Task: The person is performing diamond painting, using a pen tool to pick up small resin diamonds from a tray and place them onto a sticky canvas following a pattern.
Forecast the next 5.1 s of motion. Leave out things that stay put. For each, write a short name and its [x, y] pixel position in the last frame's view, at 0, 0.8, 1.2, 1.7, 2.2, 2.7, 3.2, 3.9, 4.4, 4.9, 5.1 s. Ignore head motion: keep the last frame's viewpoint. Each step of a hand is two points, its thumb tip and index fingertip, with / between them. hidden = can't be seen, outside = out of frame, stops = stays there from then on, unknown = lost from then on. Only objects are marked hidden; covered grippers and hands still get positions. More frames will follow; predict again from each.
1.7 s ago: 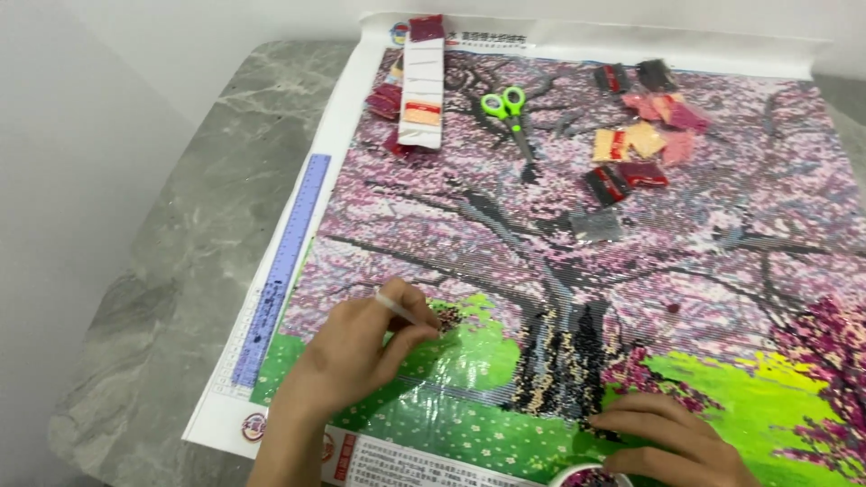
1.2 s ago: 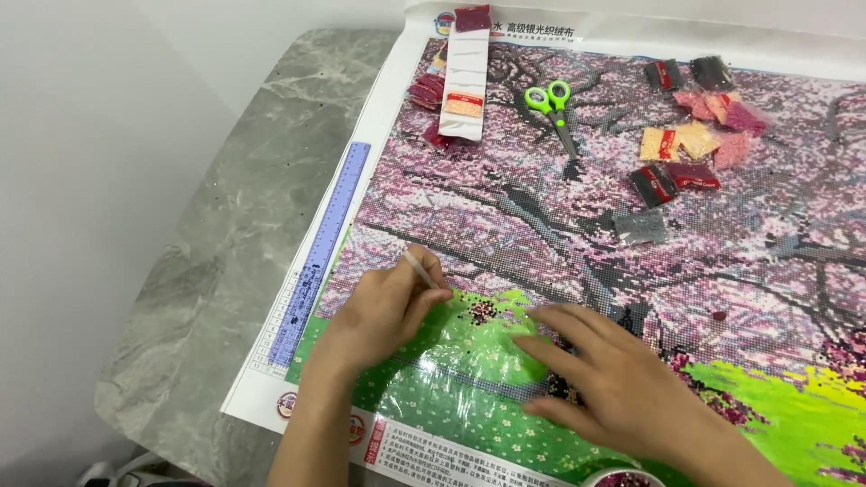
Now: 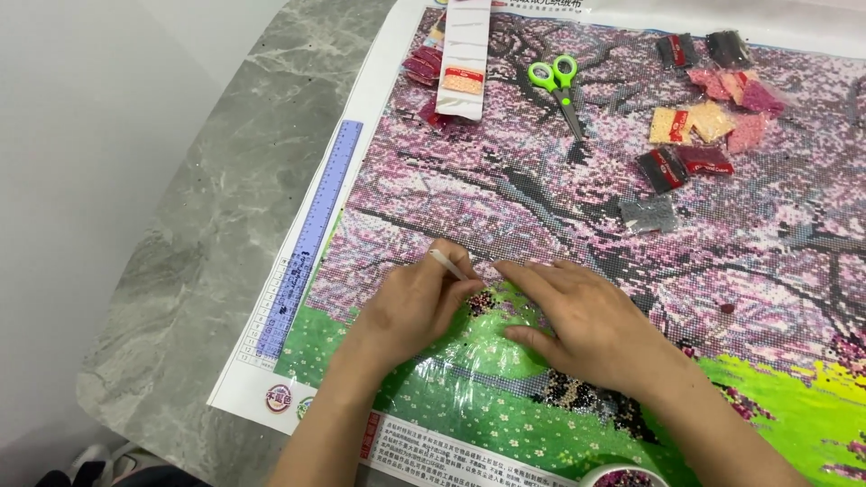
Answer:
white translucent diamond pen: [453, 268] [467, 274] [463, 269] [437, 266] [414, 280] [426, 282] [430, 281] [424, 283] [432, 331] [440, 338] [443, 336]
left hand: [477, 285]/[469, 275] [488, 291]/[478, 280] [484, 285]/[478, 275] [459, 268]/[443, 263] [452, 279]/[430, 272] [465, 283]/[446, 278] [469, 283]/[451, 275] [464, 284]/[445, 278] [480, 328]/[460, 328] [492, 338]/[466, 328] [498, 335]/[467, 327]
right hand: [503, 339]/[496, 268] [512, 335]/[503, 267] [528, 306]/[519, 245] [553, 300]/[561, 231] [596, 276]/[575, 240] [562, 392]/[508, 364] [558, 401]/[511, 359] [524, 320]/[519, 305] [539, 314]/[527, 312] stops

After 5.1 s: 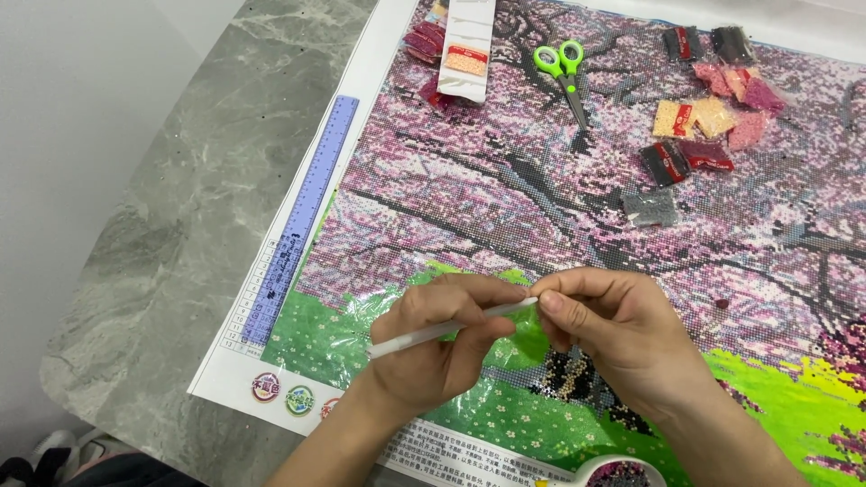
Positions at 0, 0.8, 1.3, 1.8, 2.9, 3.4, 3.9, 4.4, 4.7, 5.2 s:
white translucent diamond pen: [453, 326] [435, 313] [440, 307] [478, 319] [539, 325] [548, 339] [609, 363] [690, 351] [685, 357] [681, 354]
left hand: [510, 326]/[479, 317] [494, 315]/[473, 318] [476, 310]/[456, 301] [558, 332]/[533, 323] [659, 343]/[645, 335] [662, 353]/[648, 349] [751, 390]/[735, 377] [792, 386]/[783, 367] [783, 385]/[773, 369] [782, 384]/[772, 367]
right hand: [547, 300]/[530, 301] [555, 293]/[528, 281] [852, 301]/[810, 252] [746, 347]/[756, 304] [838, 372]/[843, 357] [813, 373]/[818, 358] [826, 374]/[829, 360] [843, 383]/[828, 370] [831, 387]/[819, 372] [831, 388]/[817, 373]

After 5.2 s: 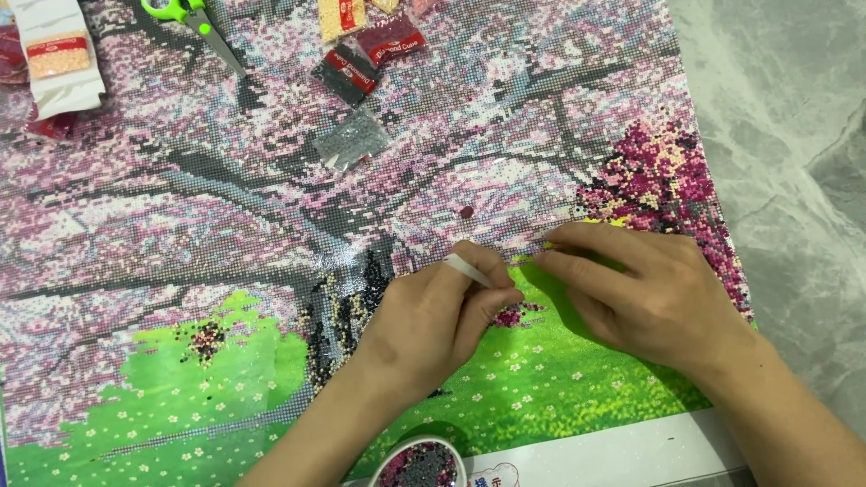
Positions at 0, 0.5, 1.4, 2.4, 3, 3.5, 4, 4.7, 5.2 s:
white translucent diamond pen: [474, 273] [479, 273] [465, 251] [466, 246] [319, 363] [332, 472] stops
blue transparent ruler: outside outside outside outside outside outside outside outside [420, 361]
left hand: [508, 294]/[496, 279] [513, 293]/[498, 278] [495, 274]/[493, 265] [494, 272]/[491, 258] [325, 440]/[298, 426] [57, 403]/[26, 392] [22, 384]/outside [14, 388]/outside [358, 394]/[387, 350]
right hand: [563, 268]/[543, 260] [558, 301]/[530, 293] [558, 309]/[530, 299] [556, 317]/[519, 300] [571, 303]/[523, 284] [567, 279]/[533, 264] [592, 267]/[567, 246] [603, 272]/[587, 244] [540, 341]/[510, 317]

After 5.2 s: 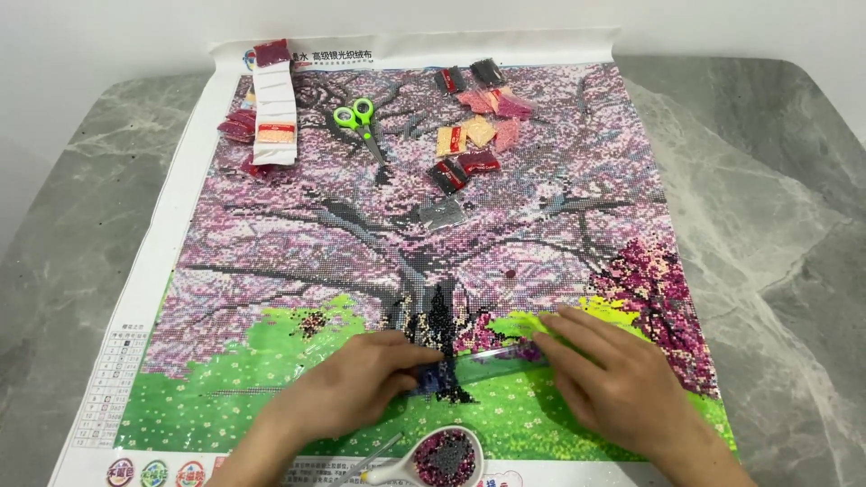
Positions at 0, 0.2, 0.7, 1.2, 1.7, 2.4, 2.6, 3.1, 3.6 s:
blue transparent ruler: [467, 363] [468, 365] [461, 360] [459, 360] [462, 359] [472, 366] [483, 366] [493, 370] [484, 379]
left hand: [414, 381]/[440, 356] [417, 383]/[440, 352] [404, 375]/[447, 344] [489, 374]/[485, 365] [423, 378]/[425, 378] [369, 392]/[404, 367] [427, 399]/[439, 372] [472, 395]/[484, 372] [463, 402]/[493, 375]
right hand: [555, 363]/[537, 338] [548, 368]/[532, 345] [537, 387]/[522, 355] [555, 393]/[523, 353] [555, 394]/[525, 354] [576, 375]/[547, 333] [606, 359]/[575, 320] [611, 353]/[592, 338] [610, 373]/[599, 351]

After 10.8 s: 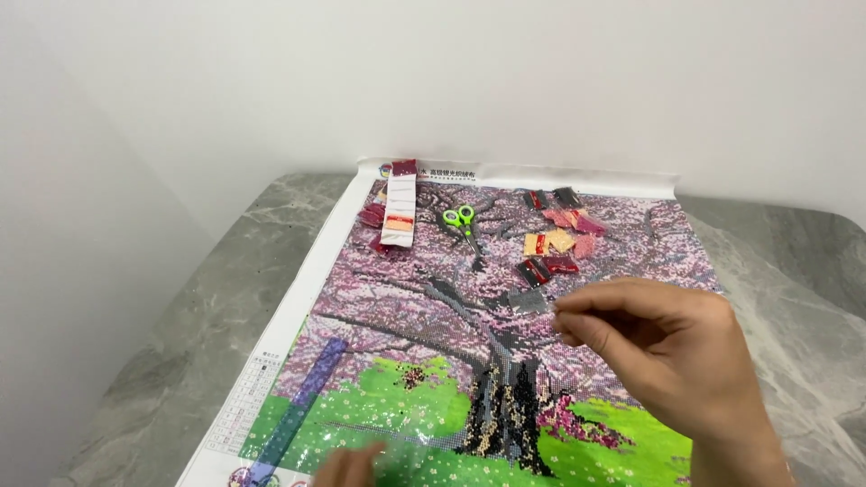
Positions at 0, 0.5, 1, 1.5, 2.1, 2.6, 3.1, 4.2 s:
white translucent diamond pen: hidden [457, 304] [441, 305] [444, 295] [436, 301] [432, 322] [427, 319] [426, 345]
small dark red wax piece: hidden hidden hidden [537, 331] [536, 334] [541, 342] stops
left hand: [375, 455]/[382, 478] [514, 317]/[517, 296] [506, 308]/[497, 303] [500, 316]/[488, 304] [502, 317]/[489, 309] [500, 327]/[486, 324] [496, 330]/[480, 322] [494, 343]/[472, 338]
right hand: [566, 329]/[561, 306] [542, 338]/[536, 306] [532, 337]/[535, 308] [532, 343]/[535, 314] [530, 346]/[535, 320] [537, 354]/[541, 330] [538, 362]/[544, 334] [542, 374]/[552, 340]

